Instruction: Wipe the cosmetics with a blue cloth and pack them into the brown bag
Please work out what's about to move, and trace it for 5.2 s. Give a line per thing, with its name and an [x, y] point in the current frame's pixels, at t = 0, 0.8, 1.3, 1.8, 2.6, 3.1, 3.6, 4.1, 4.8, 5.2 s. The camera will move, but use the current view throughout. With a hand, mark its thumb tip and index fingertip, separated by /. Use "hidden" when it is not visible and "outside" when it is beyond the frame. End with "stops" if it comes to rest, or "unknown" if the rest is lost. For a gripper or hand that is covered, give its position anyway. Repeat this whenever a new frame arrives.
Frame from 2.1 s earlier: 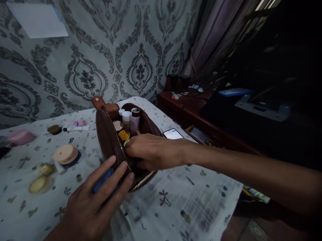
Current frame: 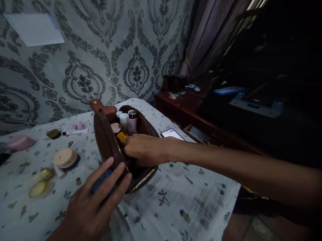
blue cloth: [102, 180] [102, 195] [103, 205] [36, 206] hidden hidden [43, 187] [42, 189] [25, 209] [17, 218]
brown leather cosmetics bag: [124, 146] [128, 146] [131, 147] [130, 147] [126, 146] stops
white and pink tube with pink cap: [75, 127] [75, 127] [75, 127] [75, 127] [75, 127] [72, 129] [75, 130] [42, 154] [1, 185] [47, 203]

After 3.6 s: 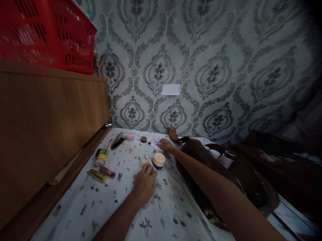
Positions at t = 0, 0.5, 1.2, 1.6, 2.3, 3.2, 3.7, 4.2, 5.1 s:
blue cloth: [152, 171] [152, 172] [142, 178] [137, 180] [168, 186] [168, 184] [157, 196] [174, 189] [163, 183]
white and pink tube with pink cap: [158, 143] [145, 149] [151, 157] [158, 184] [170, 189] [175, 189] [173, 188] [179, 194] [174, 193]
left hand: [152, 179]/[157, 177] [152, 180]/[157, 178] [144, 174]/[150, 169] [134, 168]/[141, 161] [165, 187]/[168, 181] [170, 190]/[167, 180] [167, 183]/[157, 188] [177, 195]/[174, 182] [171, 190]/[162, 182]
right hand: [157, 141]/[158, 139] [148, 149]/[150, 148] [156, 162]/[158, 159] [167, 186]/[166, 181] [167, 191]/[168, 187] [179, 187]/[177, 187] [183, 182]/[179, 184] [180, 185]/[179, 189] [182, 187]/[181, 189]

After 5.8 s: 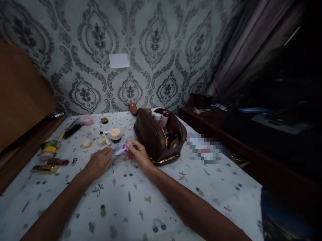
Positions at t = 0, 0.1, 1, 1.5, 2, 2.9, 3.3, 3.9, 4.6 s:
blue cloth: [115, 153] [113, 159] [139, 156] [165, 161] hidden hidden [162, 149] [144, 155] [110, 151]
white and pink tube with pink cap: [123, 149] [122, 150] [164, 136] [188, 122] [180, 131] [171, 142] stops
left hand: [116, 156]/[116, 154] [116, 156]/[115, 155] [146, 147]/[138, 158] [161, 160]/[169, 148] [158, 161]/[171, 152] [159, 148]/[172, 133] [156, 147]/[171, 133] [140, 156]/[146, 144] [106, 151]/[111, 145]
right hand: [126, 143]/[126, 146] [126, 143]/[127, 145] [171, 131]/[172, 130] [195, 111]/[196, 112] [180, 125]/[183, 126] [190, 142]/[183, 142] [183, 156]/[178, 158] [167, 172]/[165, 181] [112, 170]/[111, 177]

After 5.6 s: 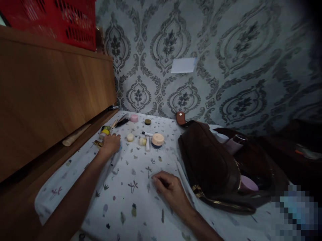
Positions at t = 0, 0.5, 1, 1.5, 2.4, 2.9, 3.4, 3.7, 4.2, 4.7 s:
blue cloth: hidden hidden [122, 149] [126, 149] [150, 169] [148, 168] [147, 169] [151, 167] [163, 169] [153, 168]
dark red lip gloss: hidden hidden hidden [120, 157] [151, 178] [153, 177] [159, 167] [162, 167] [166, 167] [164, 163]
left hand: [116, 141]/[118, 139] [121, 141]/[122, 142] [125, 139]/[124, 144] [129, 140]/[129, 141] [160, 159]/[157, 157] [159, 161]/[158, 163] [158, 157]/[160, 156] [159, 155]/[162, 154] [168, 167]/[174, 167] [160, 153]/[160, 153]
right hand: [154, 178]/[152, 184] [156, 181]/[152, 184] [155, 181]/[152, 182] [158, 180]/[154, 184] [148, 188]/[151, 172] [154, 183]/[154, 176] [163, 171]/[164, 163] [168, 168]/[164, 162] [171, 166]/[170, 158] [168, 168]/[166, 163]

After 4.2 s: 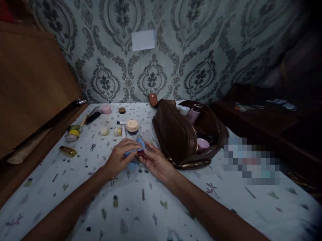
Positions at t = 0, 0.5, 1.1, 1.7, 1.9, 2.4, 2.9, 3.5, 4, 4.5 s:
blue cloth: [133, 154] [125, 156] [127, 159] [126, 157] [128, 158] [126, 157] [127, 161] [130, 165] [125, 157] [127, 159]
left hand: [138, 150]/[144, 148] [128, 139]/[130, 139] [130, 143]/[134, 144] [130, 141]/[133, 141] [133, 144]/[135, 139] [130, 144]/[133, 141] [135, 149]/[140, 148] [138, 159]/[145, 159] [131, 144]/[133, 141] [136, 149]/[139, 148]
right hand: [141, 148]/[142, 141] [138, 151]/[138, 147] [137, 154]/[137, 149] [136, 157]/[135, 151] [137, 154]/[136, 150] [135, 155]/[134, 151] [138, 151]/[136, 147] [140, 149]/[139, 146] [137, 152]/[136, 148] [140, 150]/[138, 149]

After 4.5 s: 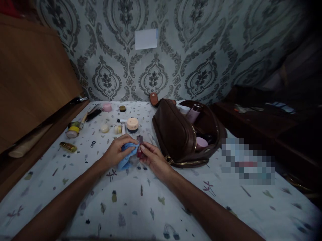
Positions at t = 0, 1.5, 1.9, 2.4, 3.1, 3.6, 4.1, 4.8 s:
blue cloth: [127, 155] [133, 159] [127, 154] [127, 155] [162, 149] [185, 144] [185, 144] [188, 143]
brown leather cosmetics bag: [188, 133] [188, 133] [188, 133] [188, 133] [188, 133] [195, 132] [194, 130] [197, 131]
dark red lip gloss: [139, 147] [143, 145] [140, 148] [142, 145] [228, 140] [226, 129] [210, 135] [207, 139]
left hand: [136, 146]/[139, 145] [139, 155]/[144, 154] [133, 144]/[138, 141] [135, 145]/[139, 142] [171, 147]/[178, 137] [189, 143]/[200, 132] [184, 144]/[202, 131] [185, 143]/[206, 130]
right hand: [140, 146]/[138, 146] [144, 143]/[142, 138] [141, 146]/[138, 141] [142, 144]/[141, 142] [229, 142]/[236, 123] [227, 130]/[231, 116] [209, 139]/[200, 132] [209, 145]/[205, 151]

